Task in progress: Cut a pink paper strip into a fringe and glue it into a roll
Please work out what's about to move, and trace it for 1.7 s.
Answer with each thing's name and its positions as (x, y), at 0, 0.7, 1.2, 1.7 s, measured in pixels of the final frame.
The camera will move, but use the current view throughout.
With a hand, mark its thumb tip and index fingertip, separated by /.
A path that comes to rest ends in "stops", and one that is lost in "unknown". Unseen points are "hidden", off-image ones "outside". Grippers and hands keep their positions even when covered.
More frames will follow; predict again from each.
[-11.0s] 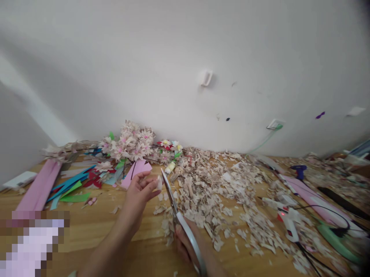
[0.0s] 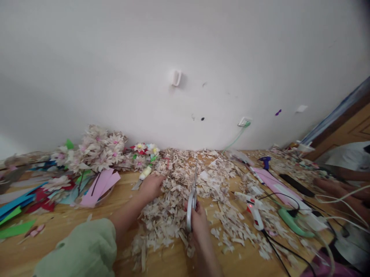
white-handled scissors: (193, 195) (164, 205) stops
left hand: (159, 186)/(166, 181) (143, 227)/(149, 209) (144, 232)/(149, 212) (147, 222)/(144, 203)
right hand: (184, 200)/(188, 201) (153, 223)/(160, 216) stops

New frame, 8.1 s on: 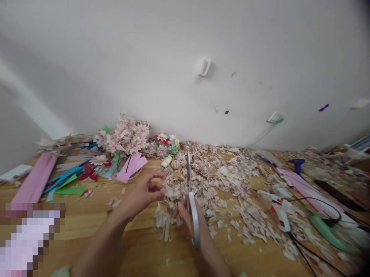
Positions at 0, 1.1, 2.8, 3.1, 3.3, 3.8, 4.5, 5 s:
white-handled scissors: (190, 194) hidden (173, 202) (173, 203) (173, 202) (174, 199) (192, 189) (206, 188)
small pale petal piece: (167, 183) (165, 177) (157, 173) (155, 173) (154, 173) (151, 174) (119, 204) (121, 207)
left hand: (168, 193)/(165, 177) (165, 178)/(156, 170) (155, 172)/(146, 165) (153, 172)/(145, 164) (152, 172)/(145, 164) (151, 171)/(144, 165) (119, 199)/(116, 187) (148, 211)/(151, 193)

